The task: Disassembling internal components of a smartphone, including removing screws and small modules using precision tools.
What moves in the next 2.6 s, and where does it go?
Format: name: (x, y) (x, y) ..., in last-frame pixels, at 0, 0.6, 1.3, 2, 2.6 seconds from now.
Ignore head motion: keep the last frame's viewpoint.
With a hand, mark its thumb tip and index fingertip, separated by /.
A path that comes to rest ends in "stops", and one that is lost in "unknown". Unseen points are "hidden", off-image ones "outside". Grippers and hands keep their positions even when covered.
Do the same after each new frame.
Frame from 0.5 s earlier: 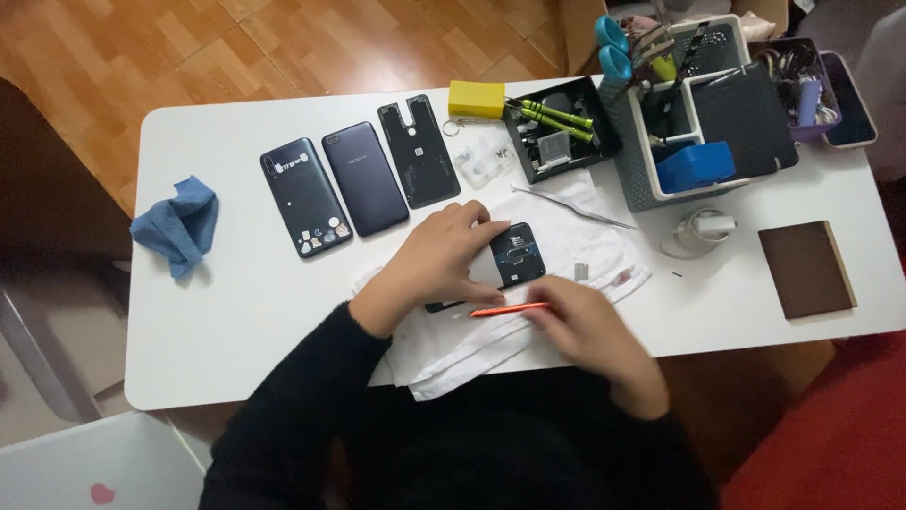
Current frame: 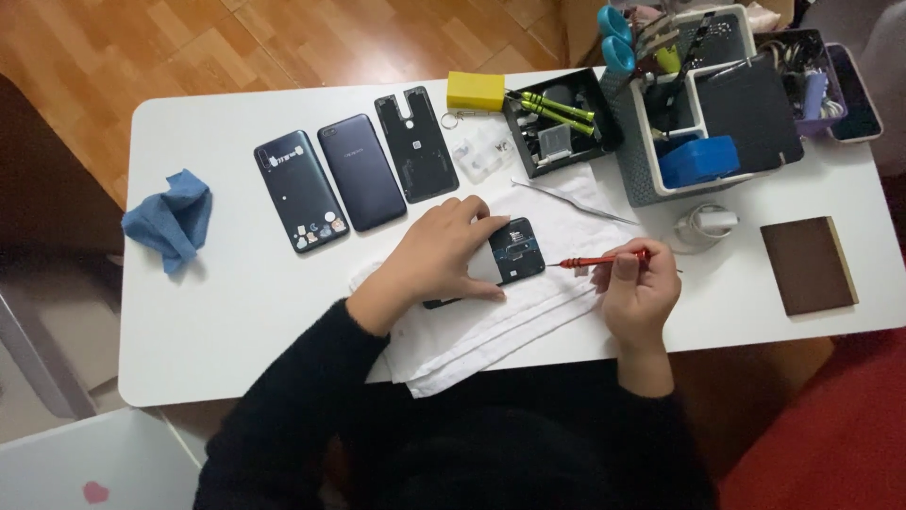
red precision screwdriver: (600, 261) (570, 261) (572, 243) hidden hidden
left hand: (504, 297)/(503, 222) (504, 297)/(503, 221) (570, 260)/(562, 263) (563, 268)/(557, 259) (557, 271)/(561, 268)
right hand: (626, 256)/(616, 254) (578, 250)/(570, 246) (551, 246)/(595, 261) (566, 234)/(576, 258) (579, 261)/(568, 263)

